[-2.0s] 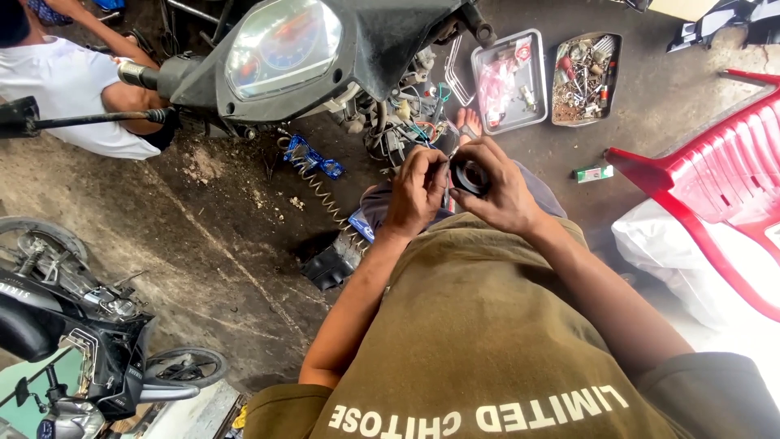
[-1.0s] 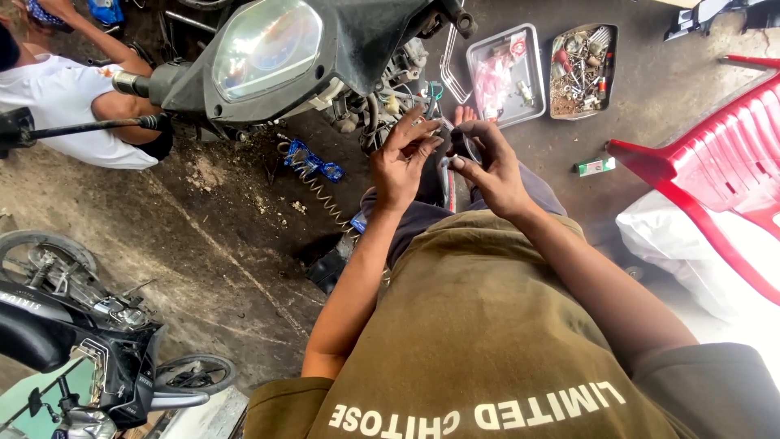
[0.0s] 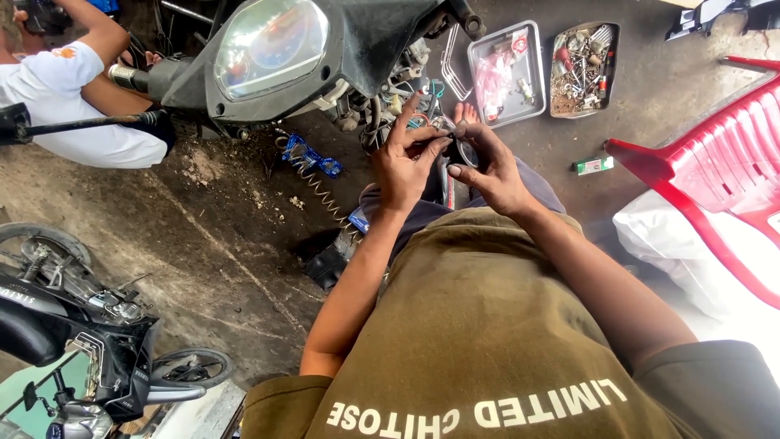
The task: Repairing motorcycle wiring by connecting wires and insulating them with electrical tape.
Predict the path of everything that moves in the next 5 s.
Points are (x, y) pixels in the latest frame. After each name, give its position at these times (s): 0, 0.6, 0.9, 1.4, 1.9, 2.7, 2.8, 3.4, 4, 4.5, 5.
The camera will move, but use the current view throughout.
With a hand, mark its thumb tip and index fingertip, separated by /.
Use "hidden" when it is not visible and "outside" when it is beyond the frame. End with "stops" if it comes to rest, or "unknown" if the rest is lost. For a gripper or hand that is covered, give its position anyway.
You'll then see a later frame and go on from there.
black electrical tape roll: (468, 150) (464, 152) (452, 141) (455, 145) (457, 151) (438, 149) (435, 138) (449, 135) (456, 159) (448, 152) (450, 132)
wire bundle with white connector: (444, 127) (453, 136) (464, 132) (461, 128) (455, 132) stops
left hand: (444, 138)/(412, 93) (448, 149)/(451, 123) (468, 166)/(438, 97) (454, 132)/(455, 126) (451, 142)/(449, 143) (431, 143)/(438, 123) (431, 135)/(435, 118) (446, 142)/(451, 120) (447, 142)/(448, 135) (442, 142)/(453, 125) (442, 134)/(452, 120)
right hand: (442, 170)/(451, 135) (460, 138)/(456, 133) (465, 139)/(459, 135) (467, 136)/(461, 141) (462, 141)/(453, 138) (461, 136)/(454, 136) (459, 132)/(451, 134) (462, 139)/(456, 136) (456, 135)/(451, 136) (468, 135)/(458, 133) (461, 135)/(456, 132)

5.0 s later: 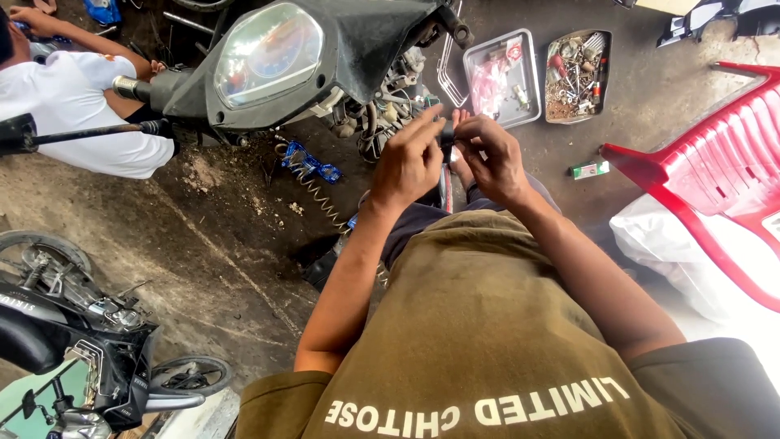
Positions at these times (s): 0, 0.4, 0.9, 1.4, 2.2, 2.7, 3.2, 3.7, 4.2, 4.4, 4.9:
black electrical tape roll: (445, 137) (450, 147) (458, 163) (455, 147) (462, 180) (466, 131) (445, 138) (450, 125) (453, 148) (456, 140) (455, 151)
wire bundle with white connector: (447, 134) (445, 133) (448, 132) (439, 128) (442, 134) (434, 127) (423, 138) (427, 131) (426, 139) (432, 135) (438, 137)
left hand: (437, 139)/(447, 125) (448, 153)/(454, 146) (448, 141)/(454, 138) (442, 140)/(444, 135) (446, 147)/(451, 141) (440, 149)/(444, 143) (427, 165)/(445, 157) (428, 157)/(433, 143) (429, 145)/(427, 134) (436, 146)/(435, 140) (442, 146)/(441, 139)
right hand: (455, 140)/(450, 136) (450, 149)/(444, 148) (462, 134)/(450, 134) (440, 162)/(440, 130) (447, 190)/(450, 176) (440, 134)/(439, 109) (427, 146)/(418, 136) (440, 123)/(438, 125) (429, 151)/(427, 137) (438, 138)/(437, 134) (472, 129)/(452, 120)

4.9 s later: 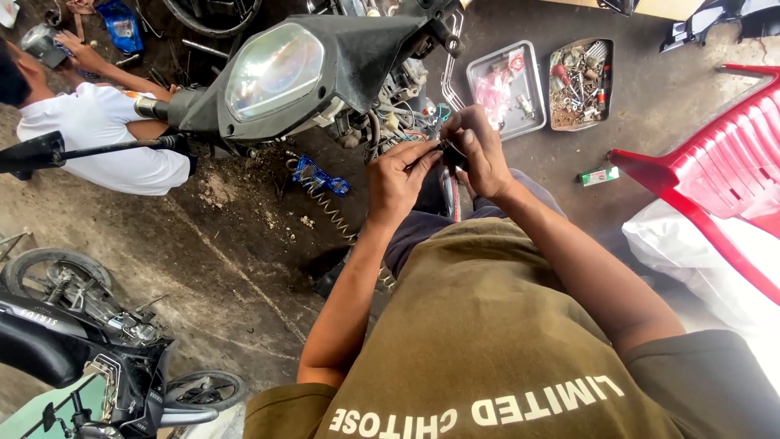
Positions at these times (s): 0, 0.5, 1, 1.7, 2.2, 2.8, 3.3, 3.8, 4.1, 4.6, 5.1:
black electrical tape roll: (453, 155) (449, 157) (466, 155) (458, 156) (432, 149) (439, 131) (436, 159) (439, 171) (423, 143) (445, 166) (451, 176)
wire bundle with white connector: (436, 141) (433, 141) (436, 139) (434, 140) (434, 135) (429, 146) (433, 140) (438, 139) (442, 137) (450, 142) (452, 150)
left hand: (440, 150)/(439, 143) (436, 154)/(437, 148) (429, 150)/(434, 141) (436, 152)/(431, 145) (427, 152)/(426, 144) (429, 150)/(428, 148) (436, 153)/(435, 148) (432, 166)/(433, 151) (420, 143)/(415, 144) (451, 174)/(456, 147) (448, 171)/(450, 157)
right hand: (468, 133)/(450, 125) (442, 149)/(442, 135) (448, 169)/(449, 141) (442, 166)/(441, 145) (445, 173)/(441, 153) (435, 139)/(436, 131) (447, 152)/(444, 146) (455, 152)/(455, 153) (451, 151)/(445, 152) (461, 152)/(451, 147) (462, 152)/(454, 151)

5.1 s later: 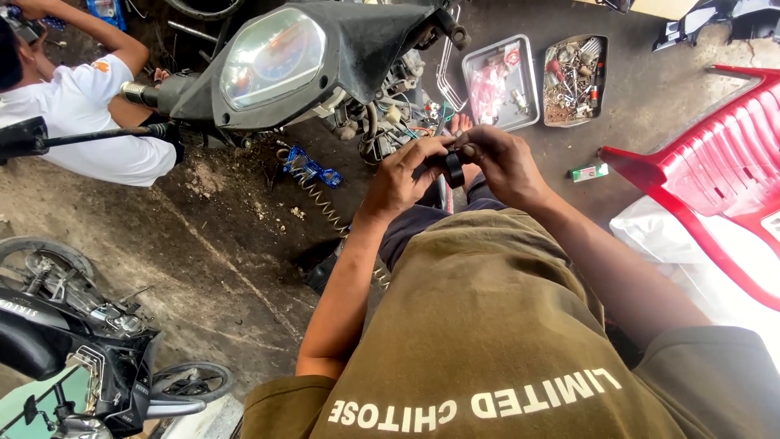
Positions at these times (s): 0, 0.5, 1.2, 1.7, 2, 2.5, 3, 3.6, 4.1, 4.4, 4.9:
black electrical tape roll: (452, 169) (450, 178) (448, 167) (446, 156) (435, 143) (451, 170) (436, 133) (454, 166) (455, 155) (454, 149) (476, 142)
wire bundle with white connector: (453, 143) (444, 138) (446, 134) (445, 132) (446, 133) (442, 132) (448, 137) (446, 134) stops
left hand: (450, 164)/(452, 150) (443, 179)/(447, 154) (436, 157)/(449, 146) (440, 149)/(435, 134) (427, 137)/(434, 122) (444, 181)/(448, 158) (427, 141)/(422, 110) (449, 149)/(451, 146) (441, 147)/(440, 142) stops
right hand: (464, 145)/(455, 144) (455, 151)/(449, 146) (451, 145)/(447, 147) (455, 145)/(451, 146) (448, 153)/(448, 152) (448, 141)/(444, 144) (454, 144)/(448, 147) (452, 145)/(447, 142) (439, 172)/(436, 140) (444, 157)/(446, 156) (459, 139)/(450, 122)

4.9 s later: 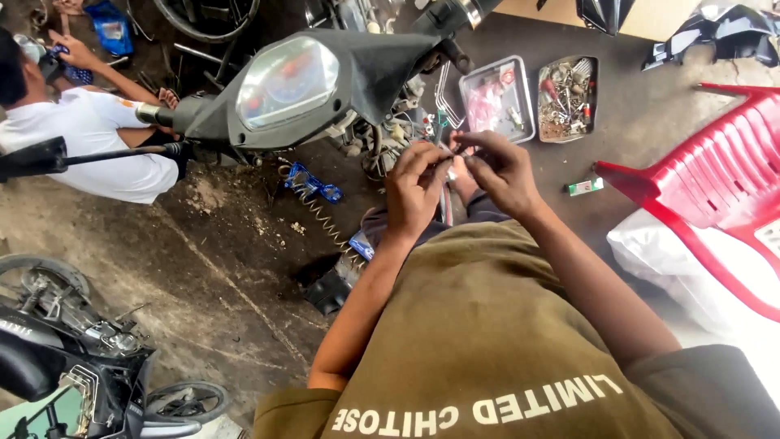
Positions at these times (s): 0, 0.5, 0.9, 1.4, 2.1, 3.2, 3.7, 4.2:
black electrical tape roll: (480, 159) (451, 170) (448, 173) (442, 174) (447, 168) (442, 165) (433, 156) (428, 157)
wire bundle with white connector: (448, 149) (424, 161) (423, 157) (421, 159) (404, 138) stops
left hand: (446, 158)/(447, 153) (431, 167)/(431, 157) (434, 167)/(422, 156) (427, 164)/(420, 165) (396, 135)/(396, 118) (393, 135)/(394, 124) (395, 129)/(397, 129) (397, 128)/(397, 130)
right hand: (465, 155)/(456, 140) (428, 171)/(424, 171) (429, 174)/(430, 174) (420, 179)/(424, 165) (429, 154)/(427, 156) (422, 153)/(420, 151) (420, 159)/(427, 157) (421, 161)/(431, 156)

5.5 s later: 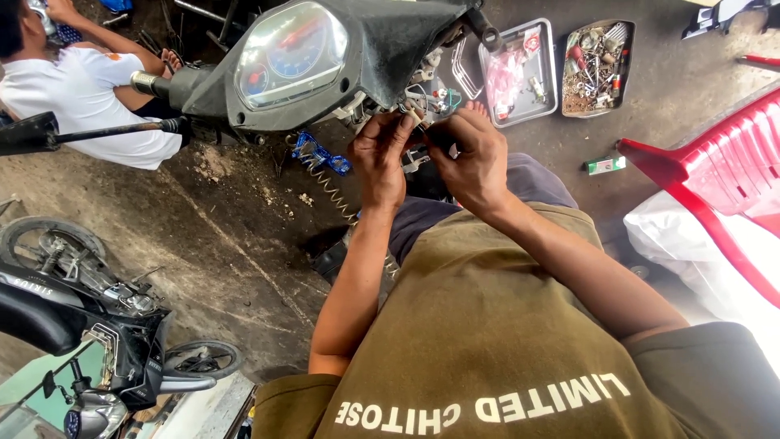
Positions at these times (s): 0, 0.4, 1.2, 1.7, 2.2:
black electrical tape roll: (444, 141) (438, 142) (448, 156) (460, 160) (445, 156)
right hand: (426, 133)/(429, 135) (422, 132)/(423, 135) (435, 138)/(430, 139) (439, 147)/(435, 132) (431, 138)/(428, 141)

